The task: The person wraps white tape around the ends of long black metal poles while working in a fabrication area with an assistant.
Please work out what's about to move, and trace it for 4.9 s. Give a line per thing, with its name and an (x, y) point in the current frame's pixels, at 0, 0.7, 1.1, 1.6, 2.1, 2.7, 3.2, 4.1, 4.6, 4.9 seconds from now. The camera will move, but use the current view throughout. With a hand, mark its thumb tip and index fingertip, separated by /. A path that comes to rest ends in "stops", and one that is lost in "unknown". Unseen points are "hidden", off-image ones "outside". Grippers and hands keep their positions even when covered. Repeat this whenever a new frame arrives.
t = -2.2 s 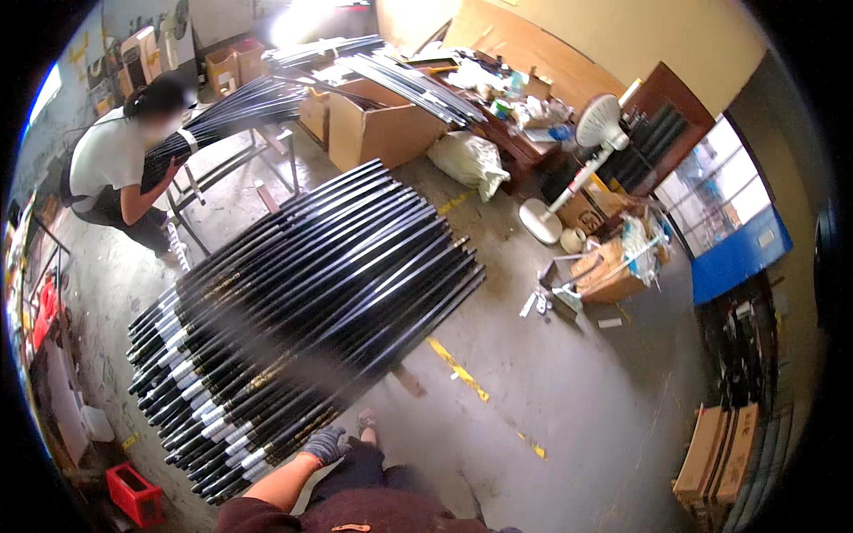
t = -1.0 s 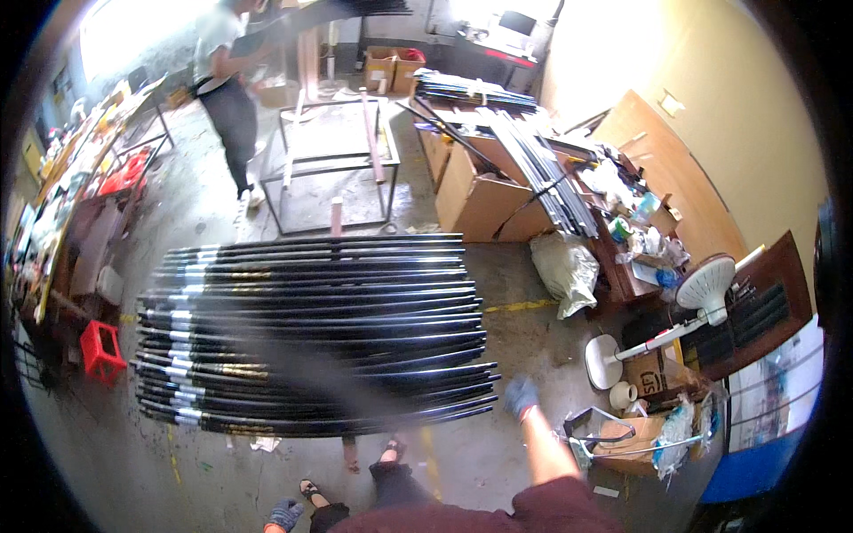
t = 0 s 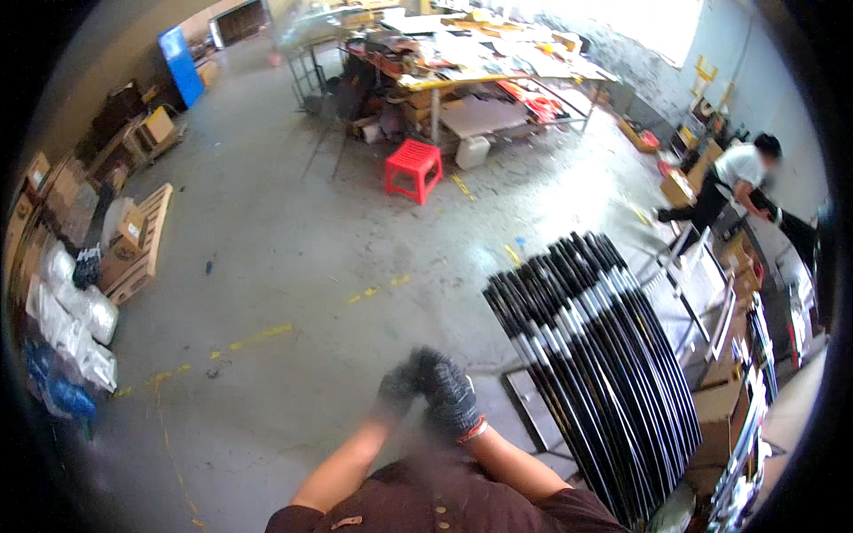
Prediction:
gray knit work glove: hidden hidden hidden hidden hidden hidden (438, 102) (444, 76) stops
left hand: (420, 374)/(427, 364) (355, 205)/(359, 200) (310, 151)/(312, 153) (370, 99)/(372, 101) (406, 82)/(409, 83) (432, 77)/(433, 80) (441, 90)/(439, 92) (441, 95)/(446, 94) (457, 147)/(454, 164) (472, 165)/(463, 192)
right hand: (438, 371)/(426, 353) (368, 197)/(358, 187) (319, 128)/(313, 130) (362, 94)/(362, 89) (404, 81)/(401, 83) (427, 71)/(425, 72) (431, 74)/(433, 77) (490, 102)/(489, 90) unknown

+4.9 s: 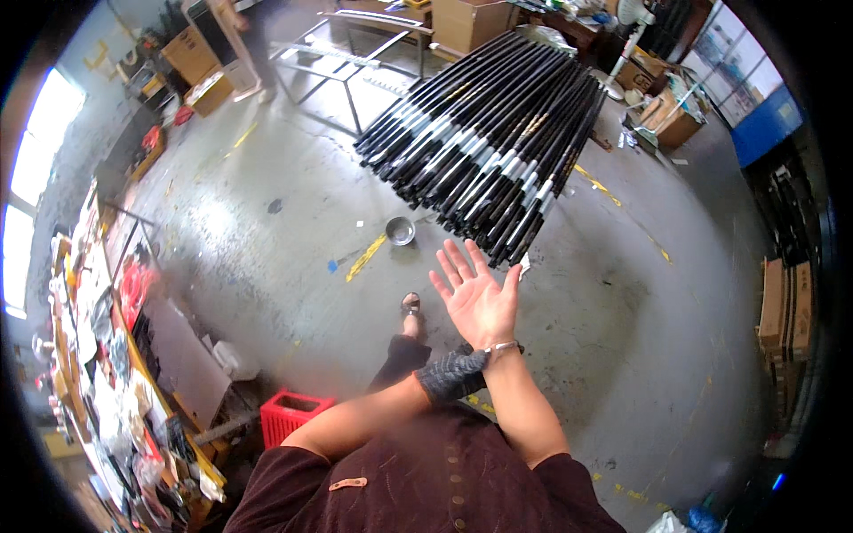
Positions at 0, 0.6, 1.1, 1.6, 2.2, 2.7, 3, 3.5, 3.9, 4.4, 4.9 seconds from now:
white tape strip: hidden hidden hidden hidden hidden hidden hidden (547, 210) (550, 209) (548, 226) (561, 228)
left hand: (487, 333)/(506, 331) (518, 262)/(539, 284) (512, 276)/(507, 273) (517, 251)/(508, 233) (519, 252)/(509, 234) (507, 257)/(500, 238) (476, 266)/(471, 255) (478, 251)/(473, 247) (478, 249)/(471, 242) (481, 246)/(472, 244) (483, 261)/(474, 252)
right hand: (525, 261)/(470, 240) (516, 173)/(502, 169) (581, 249)/(576, 248) (582, 295)/(577, 296) (579, 280)/(575, 282) (533, 261)/(535, 264) (531, 242)/(537, 251) (524, 222)/(538, 226) (527, 213)/(541, 218) (540, 230)/(542, 233) (548, 230)/(551, 234)

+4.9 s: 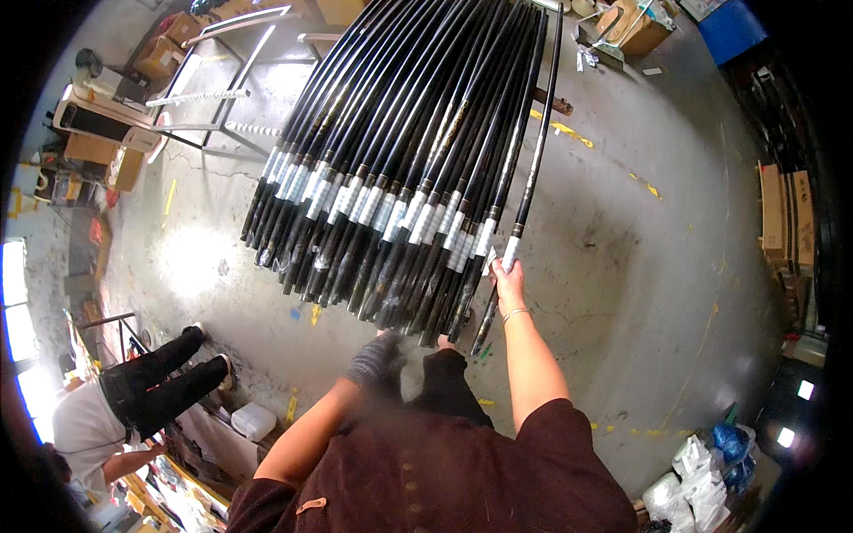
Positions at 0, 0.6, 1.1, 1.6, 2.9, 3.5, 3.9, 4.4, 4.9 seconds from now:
long black pole with gold lettering: (538, 153) (557, 159) (565, 89) outside (294, 10) (275, 26) (262, 47) (243, 28) outside
clear plastic film strip: hidden hidden hidden hidden (428, 303) (432, 267) (473, 257) (625, 267) hidden
white tape strip: (510, 253) (517, 247) (525, 193) (364, 99) (312, 122) (292, 143) (278, 185) (228, 174) (336, 181)
left hand: (409, 358)/(400, 344) (421, 368)/(424, 341) (437, 364)/(467, 319) (373, 261)/(424, 244) (387, 296)/(396, 228) (353, 330)/(387, 253) (345, 352)/(369, 255) (273, 318)/(298, 212) (340, 293)/(346, 237)
right hand: (493, 261)/(498, 263) (507, 256)/(501, 255) (503, 215)/(491, 201) (416, 369)/(429, 352) (436, 298)/(458, 305) (454, 252)/(467, 256) (522, 247)/(531, 251) (621, 283)/(625, 287) (449, 272)/(456, 242)

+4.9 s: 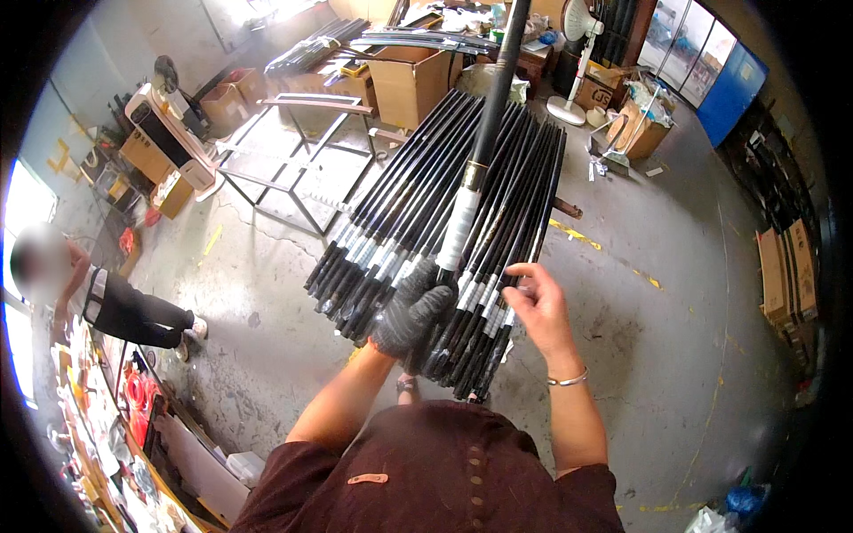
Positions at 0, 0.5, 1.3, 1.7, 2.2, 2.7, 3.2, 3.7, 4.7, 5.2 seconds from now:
long black pole with gold lettering: (489, 123) (507, 137) (496, 152) (496, 166) (530, 198) (526, 179) (587, 248) (543, 269) (339, 188) (340, 195)
white tape strip: (458, 229) (469, 248) (470, 270) (555, 309) (566, 344) (692, 429) (631, 358) (508, 324) (528, 419) (510, 459)
left hand: (451, 293)/(454, 265) (464, 305)/(456, 266) (477, 323)/(480, 273) (462, 312)/(469, 303) (487, 308)/(501, 257) (481, 303)/(483, 263) (494, 346)/(497, 316) (389, 403)/(384, 382) (305, 271)/(297, 264) (301, 279)/(288, 264)
right hand: (511, 292)/(515, 275) (468, 288)/(472, 283) (476, 308)/(488, 308) (635, 341)/(640, 347) (668, 402)/(671, 406) (685, 424)/(684, 426) (586, 310)/(592, 305) (516, 279)/(520, 289) (543, 444)/(549, 451) (533, 467)/(550, 467)

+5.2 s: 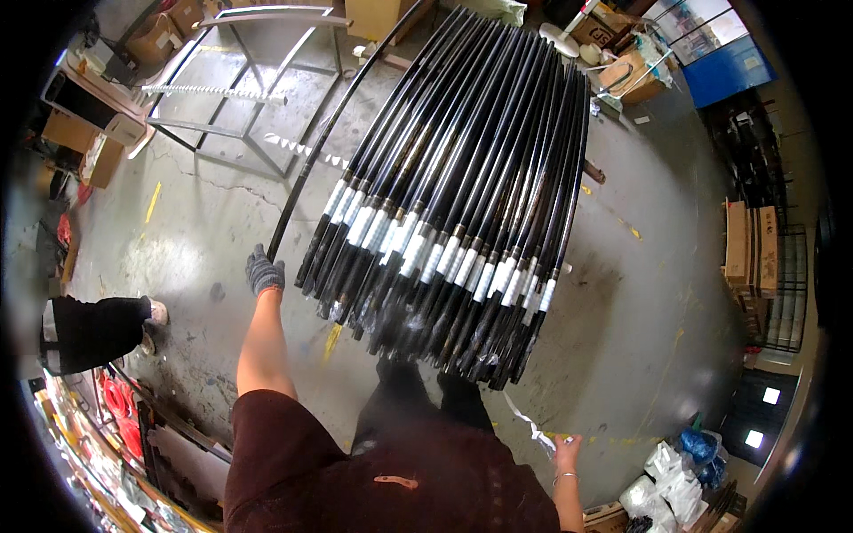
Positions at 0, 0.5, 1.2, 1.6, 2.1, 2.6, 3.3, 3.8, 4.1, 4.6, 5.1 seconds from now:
long black pole with gold lettering: (320, 144) (349, 147) stops
long black pole with gold lettering: (572, 203) (572, 203) (565, 218) (580, 234) (657, 169) (642, 155) (646, 166) (649, 151) (625, 154) (604, 116) (645, 93)
white tape strip: (534, 428) (526, 440) (558, 426) (575, 418) (602, 413) (620, 420) (625, 423) (618, 443) (621, 432) (626, 420) (606, 414)
white tape strip: (546, 296) (546, 296) (536, 289) (558, 312) (665, 279) (657, 264) (670, 284) (673, 285) (663, 290) (644, 266) (655, 241)
left hand: (280, 265)/(258, 248) (411, 325)/(403, 305) (515, 353)/(514, 325) (544, 362)/(538, 346) (640, 396)/(631, 367) (639, 380)/(636, 357) (656, 398)/(650, 364) (660, 399)/(658, 365) (662, 395)/(658, 362) (649, 379)/(640, 352) (651, 362)/(635, 334)
right hand: (558, 436)/(570, 433) (552, 431)/(548, 433) (577, 441)/(571, 443) (588, 405)/(582, 405) (617, 401)/(617, 391) (634, 400)/(637, 393) (638, 408)/(633, 401) (634, 432)/(620, 421) (634, 423)/(627, 407) (633, 408)/(636, 398) (627, 393)/(629, 392)

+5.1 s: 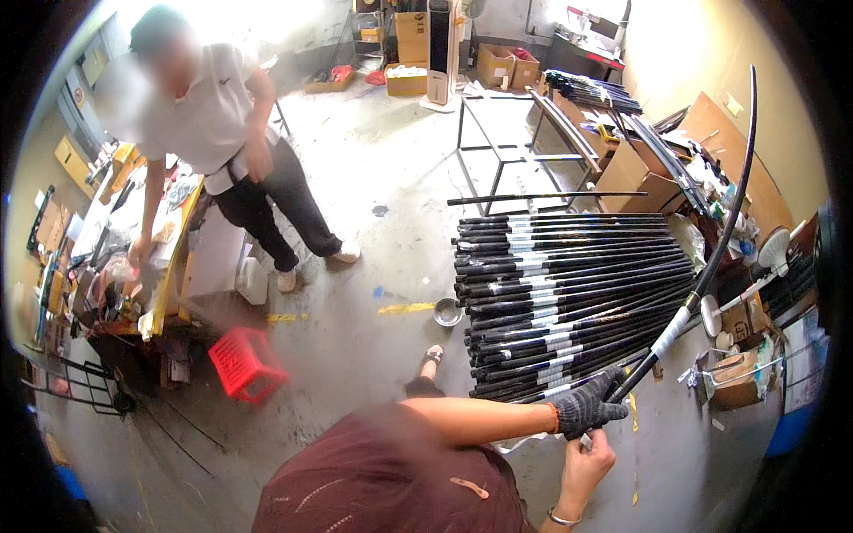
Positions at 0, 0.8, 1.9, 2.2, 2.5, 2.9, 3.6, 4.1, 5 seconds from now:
long black pole with gold lettering: (713, 266) (719, 285) (742, 323) (742, 308) (725, 284) (732, 297) (746, 350) (739, 354) (692, 329)
white tape strip: (550, 444) (529, 428) (526, 429) (561, 448) (572, 475) (604, 478) (607, 442) (593, 464) (580, 483)
clear plastic film strip: hidden hidden hidden (601, 442) (615, 488) hidden hidden hidden hidden
white tape strip: (672, 332) (672, 345) (686, 362) (675, 356) (672, 325) (664, 344) (671, 386) (659, 393) (590, 450)
left hand: (624, 412)/(624, 379) (598, 429)/(610, 417) (602, 423)/(622, 408) (598, 417)/(618, 394) (608, 392)/(629, 372) (608, 406)/(626, 367) (630, 414)/(642, 397) (627, 427)/(645, 401) (607, 401)/(623, 382)
right hand: (582, 440)/(585, 439) (576, 442)/(577, 447) (602, 427)/(607, 424) (609, 455)/(612, 459) (604, 504)/(602, 510) (633, 494)/(635, 498) (643, 422)/(648, 418) (637, 424)/(638, 425) (616, 526)/(615, 530)

